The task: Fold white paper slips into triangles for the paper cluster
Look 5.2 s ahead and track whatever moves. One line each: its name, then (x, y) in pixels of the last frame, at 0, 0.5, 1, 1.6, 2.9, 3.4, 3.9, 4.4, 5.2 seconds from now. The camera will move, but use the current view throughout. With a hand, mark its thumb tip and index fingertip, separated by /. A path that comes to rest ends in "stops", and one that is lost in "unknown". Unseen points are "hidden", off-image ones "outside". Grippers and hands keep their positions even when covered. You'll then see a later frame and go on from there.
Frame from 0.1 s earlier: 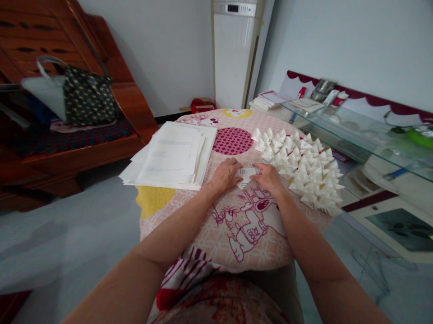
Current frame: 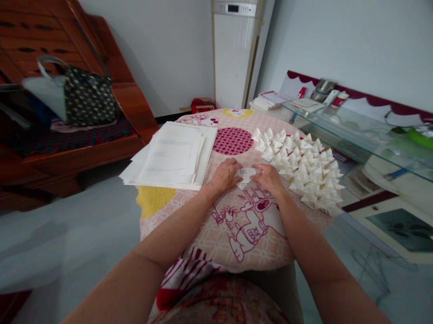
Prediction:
left hand: (240, 178)/(241, 169) (238, 178)/(240, 166) (239, 178)/(241, 169) (240, 177)/(242, 169) (240, 177)/(244, 171) (232, 175)/(236, 172) (234, 175)/(237, 177) (231, 177)/(230, 182) (233, 180)/(238, 178)
right hand: (252, 176)/(251, 168) (251, 177)/(252, 167) (251, 177)/(251, 169) (251, 177)/(252, 169) (249, 176)/(245, 171) (249, 173)/(244, 174) (248, 175)/(247, 182) (248, 176)/(247, 183) (240, 172)/(243, 174)

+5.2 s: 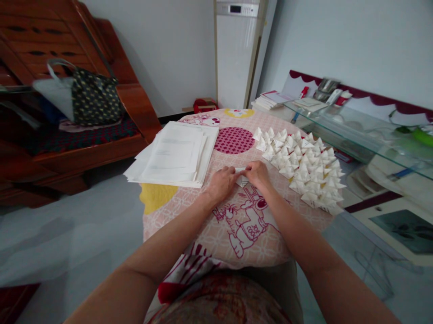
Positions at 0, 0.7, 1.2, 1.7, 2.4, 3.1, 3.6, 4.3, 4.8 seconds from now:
white paper slip with printed text: (242, 176) (241, 175) (241, 174) (243, 174) (246, 173) (242, 174) (245, 168) (241, 176) (240, 176)
left hand: (234, 178)/(239, 177) (225, 174)/(225, 173) (231, 177)/(231, 171) (236, 175)/(232, 176) (230, 174)/(229, 176) (233, 173)/(230, 174) (232, 169)/(237, 171) (232, 181)/(233, 183) (232, 176)/(227, 181)
right hand: (241, 171)/(244, 173) (258, 173)/(257, 173) (253, 173)/(254, 169) unknown

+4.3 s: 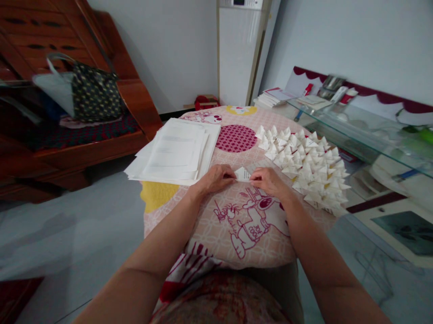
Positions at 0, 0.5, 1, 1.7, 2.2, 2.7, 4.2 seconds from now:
left hand: (234, 180)/(235, 182) (233, 175)/(228, 180) (232, 175)/(229, 177) (231, 174)/(229, 176) (231, 174)/(229, 175) (231, 178)/(238, 182) (236, 177)/(237, 177)
right hand: (252, 183)/(252, 186) (254, 181)/(257, 186) (253, 179)/(257, 184) (253, 178)/(256, 181) (252, 178)/(256, 181) (255, 176)/(251, 177) (248, 178)/(250, 178)

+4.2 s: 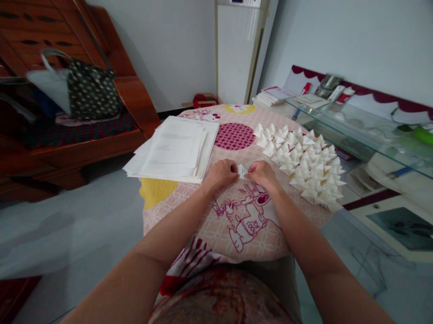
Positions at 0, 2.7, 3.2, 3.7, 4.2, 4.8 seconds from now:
white paper slip with printed text: (242, 171) (244, 156) (236, 154) (237, 151) (242, 157) (239, 159)
left hand: (234, 174)/(235, 174) (245, 157)/(246, 151) (232, 157)/(234, 158) (235, 156)/(238, 154) (230, 153)/(240, 148) (235, 159)/(242, 156)
right hand: (246, 176)/(248, 175) (246, 152)/(244, 157) (240, 159)/(241, 155) (243, 159)/(240, 159) (251, 156)/(243, 150) (244, 159)/(239, 158)

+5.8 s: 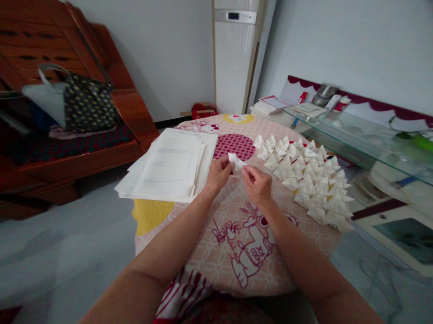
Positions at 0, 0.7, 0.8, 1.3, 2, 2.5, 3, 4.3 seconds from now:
white paper slip with printed text: (236, 164) (243, 182) (245, 182) (246, 180) (247, 185) (246, 185) (246, 186) (245, 192)
left hand: (236, 164)/(237, 165) (241, 183)/(245, 184) (241, 185)/(243, 187) (249, 180)/(245, 174) (251, 177)/(246, 177) (249, 174)/(242, 180) (249, 175)/(240, 181) (251, 179)/(243, 183)
right hand: (245, 171)/(240, 171) (251, 169)/(247, 165) (249, 171)/(245, 169) (249, 173)/(249, 177) (249, 173)/(252, 180) (251, 176)/(252, 182) (250, 177)/(251, 184) (249, 178)/(254, 187)

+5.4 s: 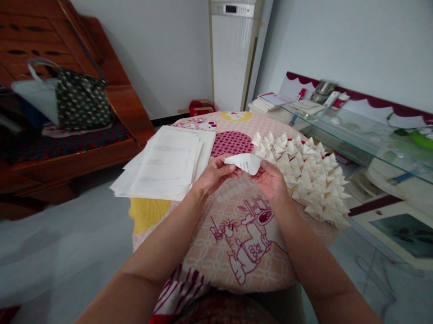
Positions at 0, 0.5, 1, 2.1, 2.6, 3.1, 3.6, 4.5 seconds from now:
white paper slip with printed text: (245, 163) (242, 177) (245, 178) (249, 185) (248, 183) (245, 183) (243, 179) (240, 176)
left hand: (239, 167)/(237, 164) (247, 179)/(241, 176) (245, 177)/(244, 169) (242, 178)/(241, 181) (246, 173)/(246, 173) (249, 170)/(241, 177) (245, 163)/(235, 174) (237, 158)/(228, 170)
right hand: (260, 163)/(257, 166) (248, 172)/(244, 169) (248, 173)/(250, 175) (250, 174)/(253, 180) (248, 174)/(254, 181) (247, 168)/(255, 183) (246, 169)/(250, 179) (247, 171)/(243, 175)

